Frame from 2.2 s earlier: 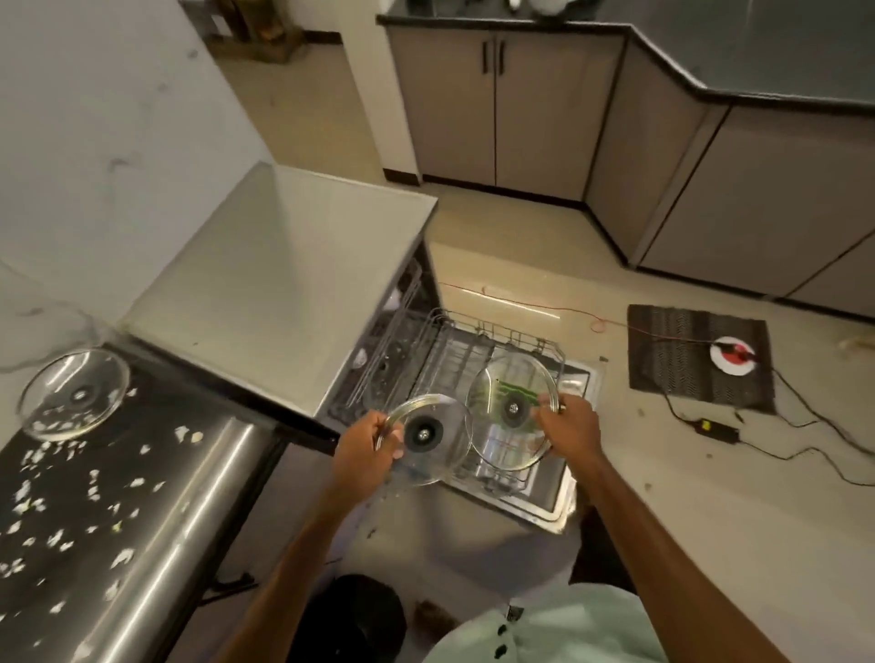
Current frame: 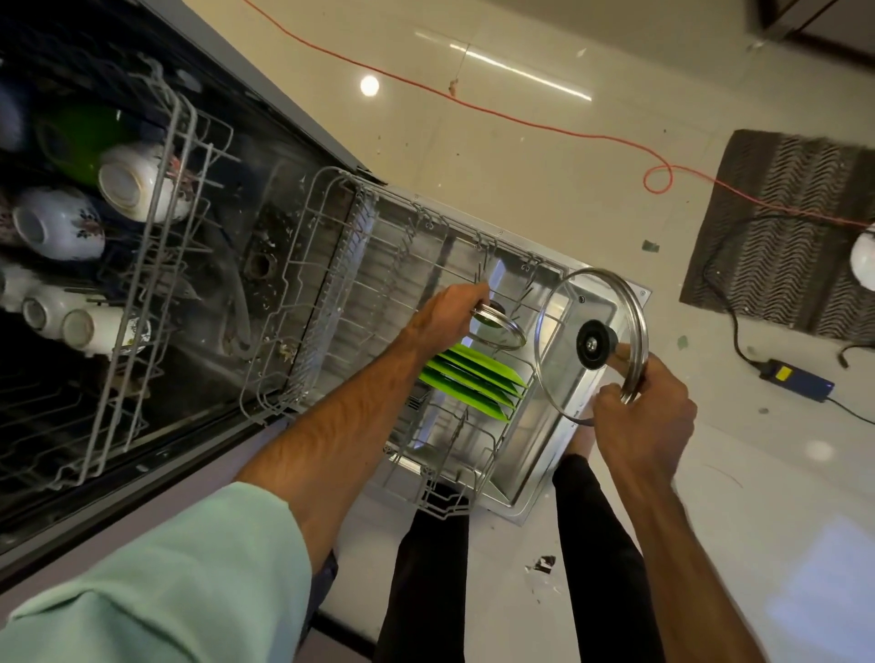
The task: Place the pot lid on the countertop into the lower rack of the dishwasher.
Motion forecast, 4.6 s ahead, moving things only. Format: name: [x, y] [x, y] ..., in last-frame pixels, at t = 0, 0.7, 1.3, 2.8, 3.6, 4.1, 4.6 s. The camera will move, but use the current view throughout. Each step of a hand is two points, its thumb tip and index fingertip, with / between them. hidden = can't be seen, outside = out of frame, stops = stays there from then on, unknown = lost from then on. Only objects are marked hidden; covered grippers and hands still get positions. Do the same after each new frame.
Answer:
small glass pot lid: [494, 324] [493, 334] [496, 351] hidden [477, 343] [474, 343] [470, 342]
medium glass pot lid: [592, 346] [578, 337] [570, 329] [560, 320] [555, 337] [545, 336] [543, 330]
left hand: [467, 302]/[480, 307] [467, 314]/[485, 308] [478, 339]/[489, 325] unknown
right hand: [614, 391]/[613, 377] [599, 373]/[601, 351] [594, 363]/[595, 336] [583, 357]/[583, 330] [582, 375]/[580, 339] [568, 373]/[569, 338] [570, 364]/[569, 343]

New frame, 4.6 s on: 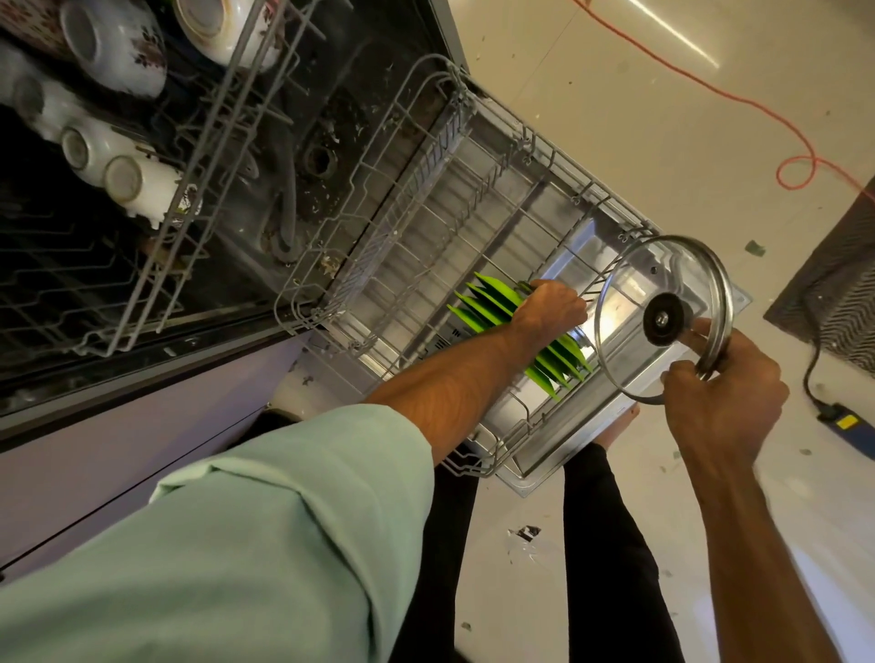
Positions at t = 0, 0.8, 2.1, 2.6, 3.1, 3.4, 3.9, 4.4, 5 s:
medium glass pot lid: [663, 320] [656, 304] [590, 265] [590, 273] [571, 272] [555, 287] [548, 284] [549, 302] [549, 302]
left hand: [532, 329]/[544, 331] [525, 296]/[536, 292] [534, 297]/[531, 282] [534, 297]/[528, 290] [534, 300]/[522, 292] [534, 298]/[523, 296] [502, 288]/[502, 300] [391, 414]/[413, 404] outside
right hand: [687, 368]/[692, 343] [691, 353]/[678, 331] [636, 279]/[617, 258] [636, 288]/[618, 260] [620, 294]/[600, 267] [592, 310]/[581, 289] [557, 307]/[560, 288] [499, 445]/[486, 417] outside

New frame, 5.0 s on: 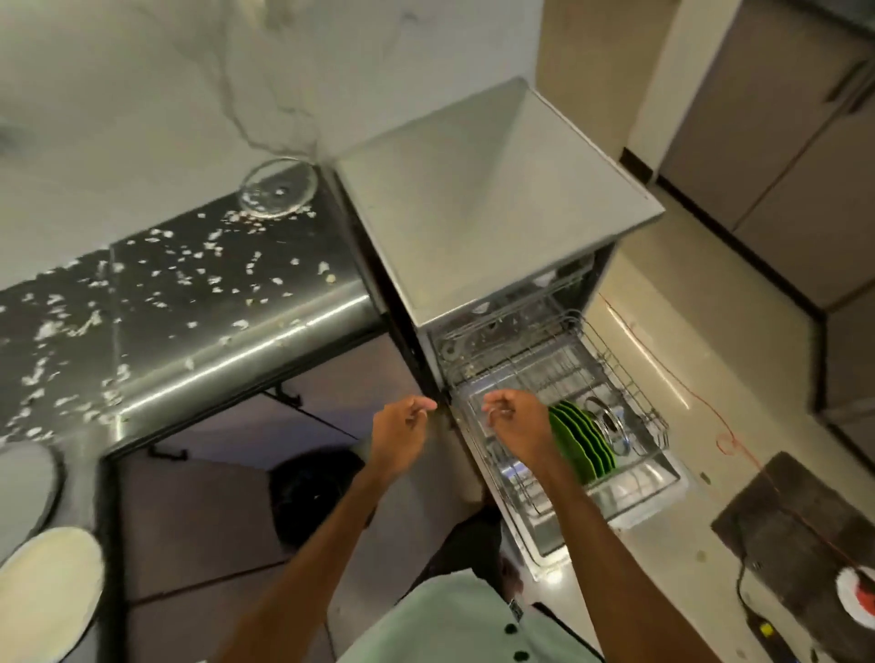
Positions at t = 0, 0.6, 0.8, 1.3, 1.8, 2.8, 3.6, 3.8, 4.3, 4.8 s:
large glass pot lid: [279, 187] [279, 187] [279, 187] [279, 187] [279, 187] [242, 239] [410, 383] [481, 425] [584, 444] [698, 400]
left hand: [418, 416]/[434, 410] [185, 395]/[195, 385] [156, 367]/[169, 359] [211, 317]/[206, 309] [219, 324]/[223, 300] [218, 311]/[215, 336] [365, 343]/[374, 345] [441, 366]/[450, 366] [552, 391]/[551, 386] [614, 384]/[618, 386]
right hand: [491, 416]/[483, 407] [291, 350]/[279, 348] [256, 323]/[246, 320] [280, 267]/[276, 263] [280, 205]/[299, 225] [253, 285]/[252, 271] [409, 434]/[418, 417] [475, 475]/[485, 459] [591, 484]/[590, 476] [703, 432]/[690, 436]

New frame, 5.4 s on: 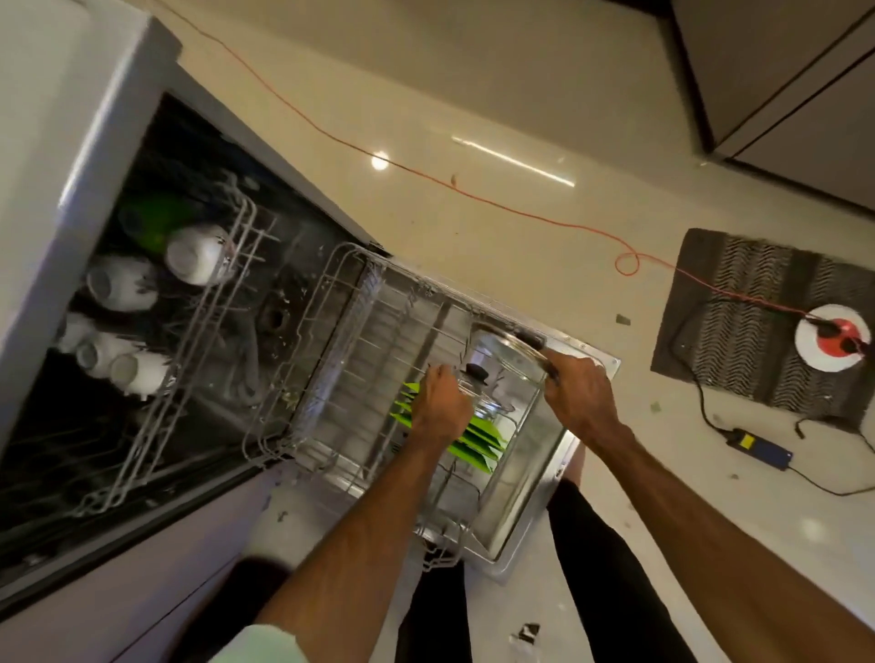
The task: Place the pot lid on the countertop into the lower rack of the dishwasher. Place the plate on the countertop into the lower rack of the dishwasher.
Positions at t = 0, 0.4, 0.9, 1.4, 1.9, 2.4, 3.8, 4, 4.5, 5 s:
large glass pot lid: [510, 355] [489, 356] [488, 354] [471, 361] [473, 362] [492, 371] stops
left hand: [459, 396]/[450, 375] [462, 412]/[452, 369] [457, 410]/[445, 376] [453, 411]/[446, 386] [437, 413]/[435, 381] [394, 480]/[397, 452] outside outside outside outside
right hand: [559, 384]/[545, 373] [532, 372]/[518, 360] [522, 382]/[511, 367] [492, 370]/[489, 367] [501, 394]/[493, 368] [469, 491]/[458, 460] outside outside outside outside

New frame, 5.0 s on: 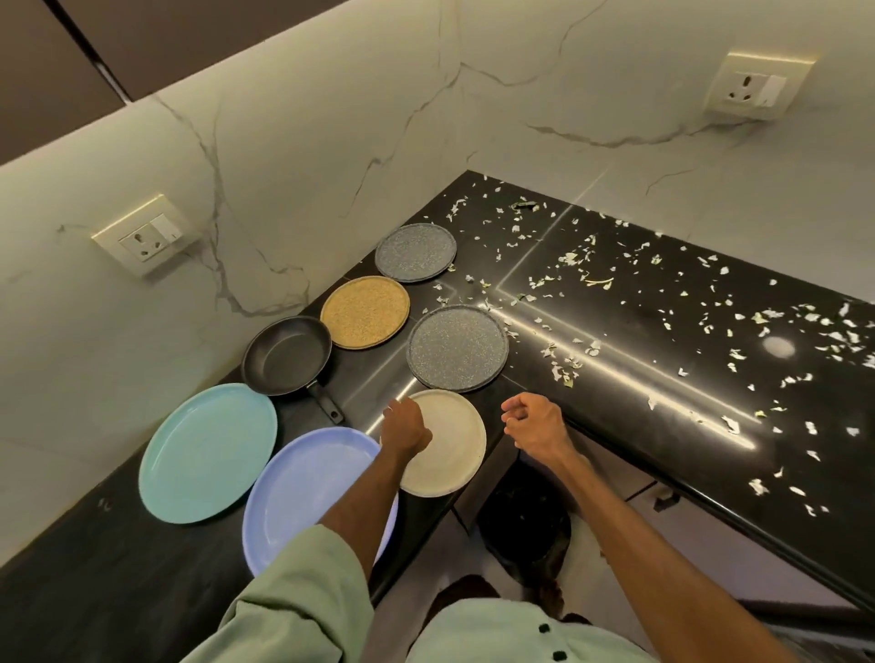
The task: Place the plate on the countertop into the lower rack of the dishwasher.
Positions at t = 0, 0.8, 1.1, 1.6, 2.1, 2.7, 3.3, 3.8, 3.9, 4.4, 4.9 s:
cream plate: [440, 442] [439, 405] [412, 371] [389, 373] [468, 360] [620, 489] outside outside outside outside outside
grey speckled plate: [457, 347] [457, 347] [457, 347] [458, 330] [503, 298] [690, 436] outside outside outside outside outside
left hand: [421, 429]/[410, 413] [415, 354]/[411, 361] [377, 323]/[379, 331] [344, 343]/[344, 368] [457, 294]/[454, 318] [644, 410]/[632, 434] outside outside outside outside outside
right hand: [509, 424]/[502, 415] [506, 383]/[499, 381] [484, 371]/[501, 380] [481, 346]/[482, 351] [546, 341]/[555, 330] [701, 516]/[685, 521] outside outside outside outside outside

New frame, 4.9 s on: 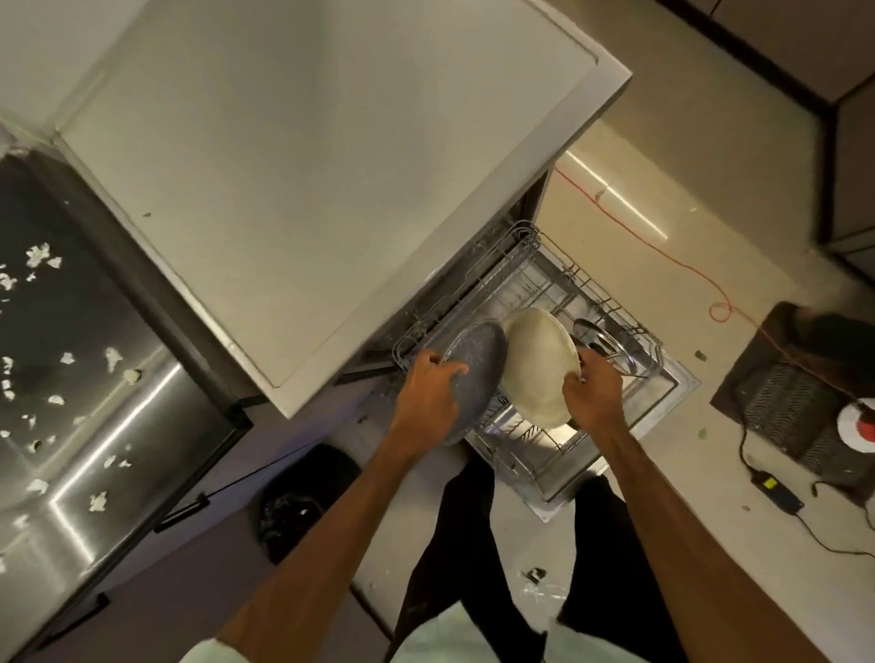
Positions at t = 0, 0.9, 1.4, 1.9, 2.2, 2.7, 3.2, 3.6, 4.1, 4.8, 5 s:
cream plate: [540, 366] [511, 297] [494, 300] [503, 306] [498, 308] [492, 304] [507, 307] [504, 307] [498, 309] [502, 316] [502, 317]
grey speckled plate: [470, 380] [442, 341] [441, 345] [445, 347] [446, 344] [450, 340] [549, 277] [562, 279] [520, 286] [520, 285] [511, 290]
left hand: [440, 394]/[462, 368] [423, 370]/[440, 345] [418, 368]/[438, 347] [424, 370]/[442, 348] [425, 365]/[443, 344] [424, 360]/[448, 348] [484, 294]/[491, 277] [507, 331]/[512, 293] [488, 339]/[489, 307] [488, 335]/[495, 298] [488, 341]/[493, 298]
right hand: [574, 379]/[571, 355] [538, 305]/[525, 286] [518, 308]/[507, 289] [526, 310]/[515, 291] [515, 311]/[509, 294] [500, 324]/[504, 290] [581, 290]/[577, 276] [593, 286]/[581, 277] [545, 289]/[537, 281] [532, 292]/[533, 278] [523, 290]/[523, 280]

